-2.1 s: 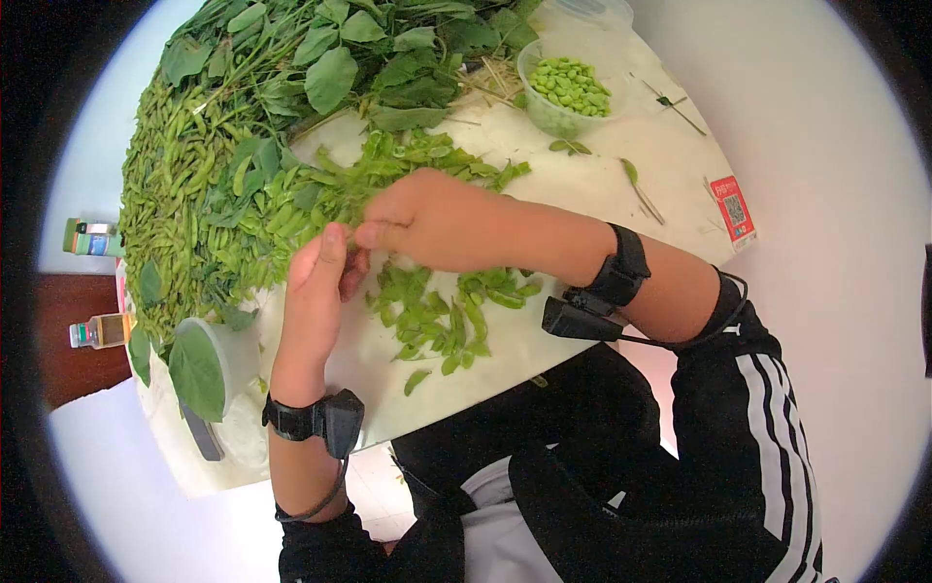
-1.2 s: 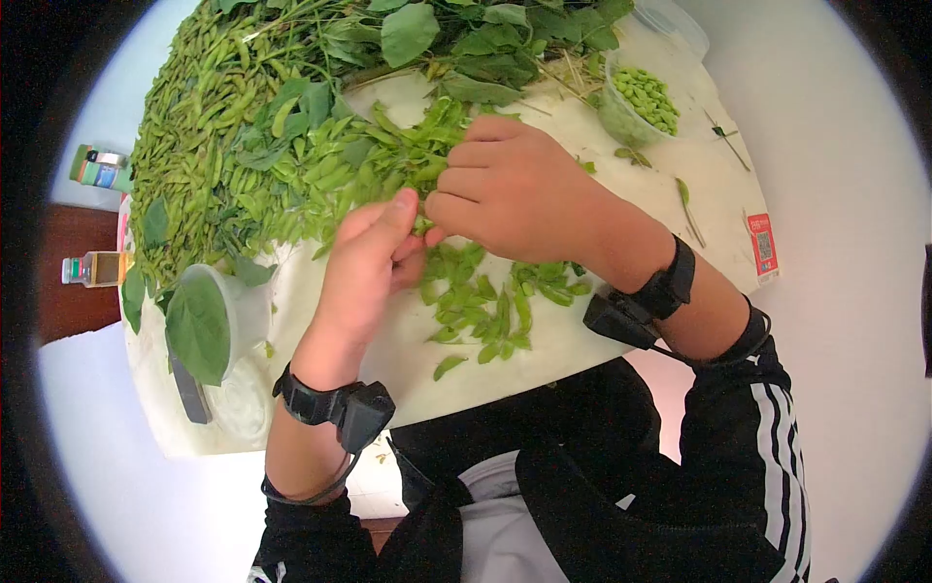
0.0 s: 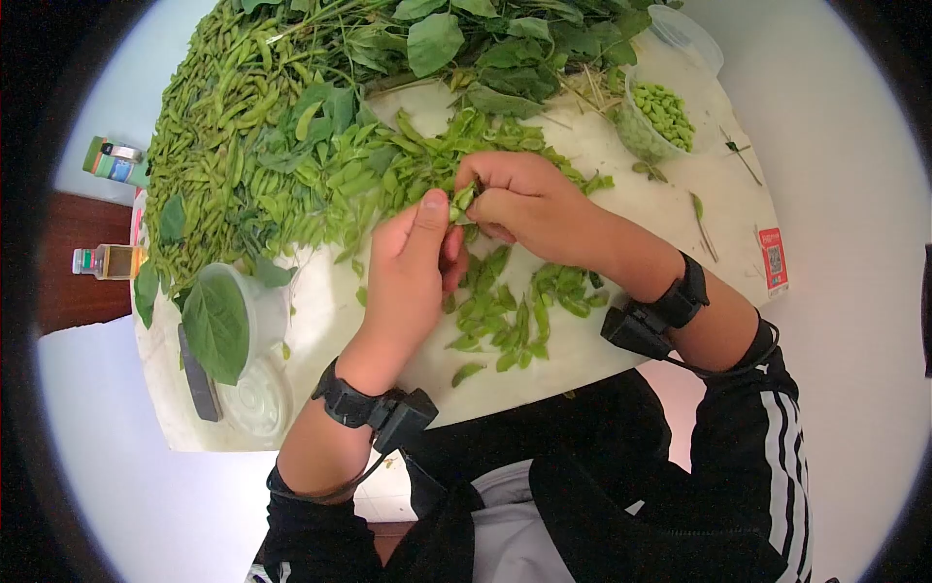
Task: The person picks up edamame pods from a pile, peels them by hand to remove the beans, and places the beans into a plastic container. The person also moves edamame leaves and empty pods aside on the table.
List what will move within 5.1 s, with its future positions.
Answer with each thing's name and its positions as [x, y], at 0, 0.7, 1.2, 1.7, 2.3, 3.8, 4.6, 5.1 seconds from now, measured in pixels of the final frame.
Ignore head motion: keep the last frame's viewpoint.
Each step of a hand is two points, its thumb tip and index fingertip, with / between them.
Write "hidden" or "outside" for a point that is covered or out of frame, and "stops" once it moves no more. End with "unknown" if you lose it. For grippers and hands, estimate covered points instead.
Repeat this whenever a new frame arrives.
left hand: [437, 188]/[447, 251] [437, 196]/[456, 249] [433, 198]/[443, 254] [445, 203]/[457, 242] [443, 190]/[447, 241] [411, 196]/[392, 170] [423, 209]/[408, 178] [477, 245]/[479, 229]
right hand: [473, 208]/[469, 215] [463, 210]/[459, 203] [450, 197]/[459, 207] [458, 213]/[466, 206] [463, 210]/[455, 193] [540, 244]/[548, 216] [574, 231]/[577, 201] [491, 295]/[519, 265]

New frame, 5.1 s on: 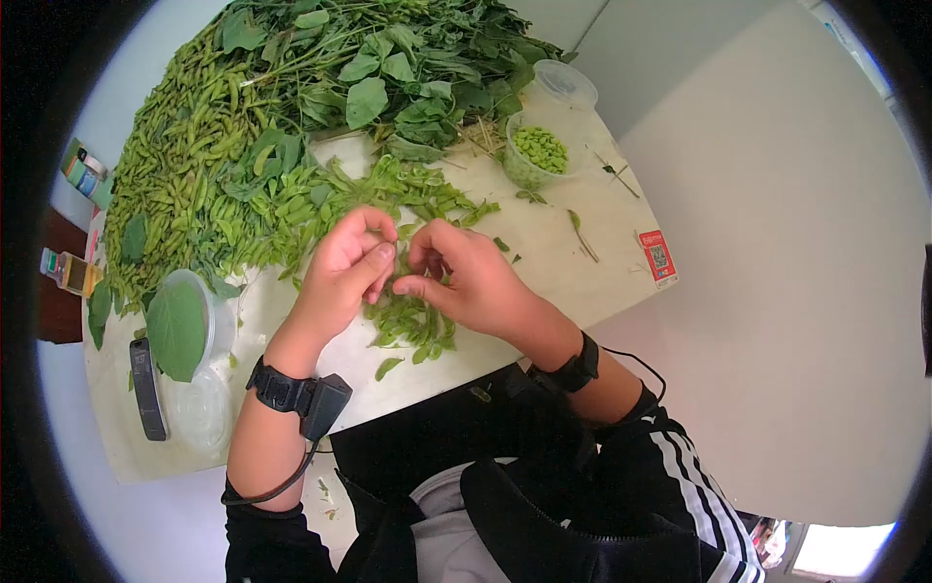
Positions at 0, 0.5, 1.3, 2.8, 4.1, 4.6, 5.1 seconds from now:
green edamame pod: hidden hidden [451, 305] [381, 230] [398, 191] hidden hidden
green edamame pod: [479, 394] [479, 394] [479, 394] [479, 394] hidden [480, 400] [478, 418]
left hand: [393, 248]/[394, 237] [397, 262]/[409, 241] [400, 284]/[407, 275] [373, 237]/[375, 221] [373, 228]/[370, 209] [411, 302]/[412, 284] [398, 283]/[395, 264]
right hand: [404, 285]/[423, 261] [465, 426]/[464, 410] [464, 315]/[460, 299] [392, 237]/[389, 227] [405, 202]/[404, 195] [481, 411]/[487, 393] [481, 432]/[487, 421]

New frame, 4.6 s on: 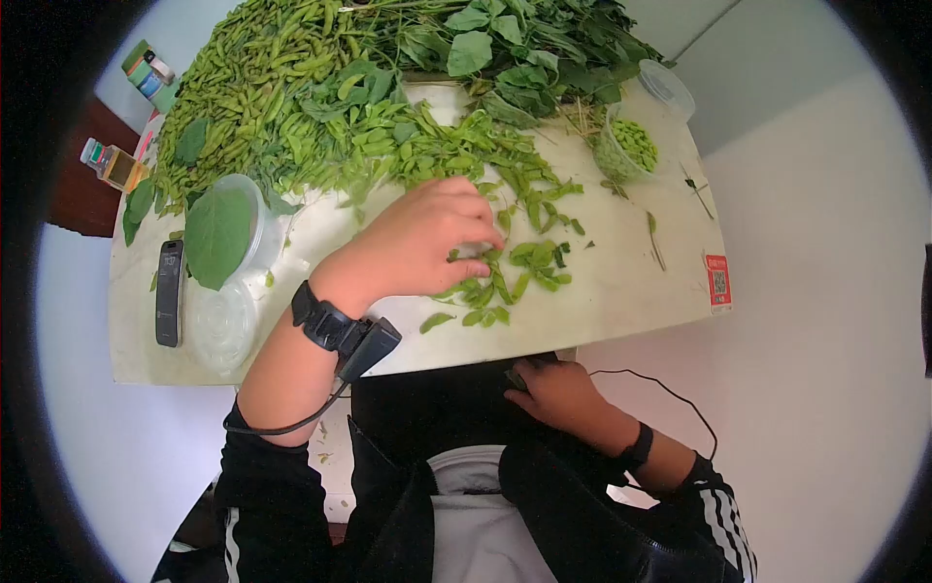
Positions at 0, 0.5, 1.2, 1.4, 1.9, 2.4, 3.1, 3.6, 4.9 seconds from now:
green edamame pod: [515, 379] [517, 396] [461, 184] [457, 176] [459, 161] [459, 165] [456, 183] [458, 187] [464, 179]
left hand: [481, 259]/[487, 240] [471, 237]/[474, 216] [467, 186]/[460, 148] [461, 183]/[453, 142] [453, 167]/[448, 141] [456, 168]/[454, 147] [448, 163]/[447, 159] [453, 173]/[447, 158] [466, 193]/[455, 157]
right hand: [515, 391]/[525, 374] [519, 411]/[527, 400] [465, 193]/[478, 190] [464, 185]/[471, 182] [464, 182]/[475, 191] [461, 189]/[470, 188] [472, 198]/[474, 188] [464, 199]/[473, 195] [476, 174]/[486, 179]

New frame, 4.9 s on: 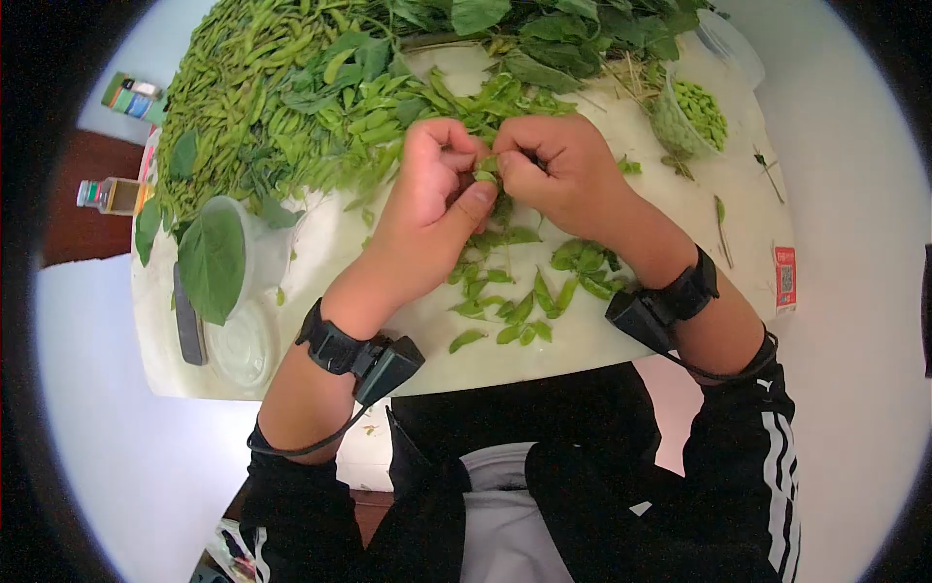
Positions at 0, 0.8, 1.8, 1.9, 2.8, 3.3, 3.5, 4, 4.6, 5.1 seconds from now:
green edamame pod: [486, 169] [470, 160] hidden hidden hidden hidden hidden hidden hidden hidden
pile of empty edamame pods: [524, 286] [524, 286] [524, 286] [524, 286] [524, 286] [524, 286] [523, 269] [535, 232] [339, 110] [308, 128]
handful of edamame pods: hidden hidden hidden hidden [226, 88] outside outside outside outside outside
left hand: [489, 190]/[470, 144] [461, 163]/[436, 128] [443, 166]/[456, 155] [441, 166]/[457, 151] [453, 192]/[454, 196] [467, 184]/[467, 145] [538, 315]/[576, 251] [579, 233]/[583, 187] [500, 124]/[512, 82] [483, 114]/[497, 83]
right hand: [500, 165]/[515, 168] [494, 171]/[485, 151] [734, 54]/[728, 45] [731, 44]/[728, 32] [223, 109]/[225, 73] outside outside unknown

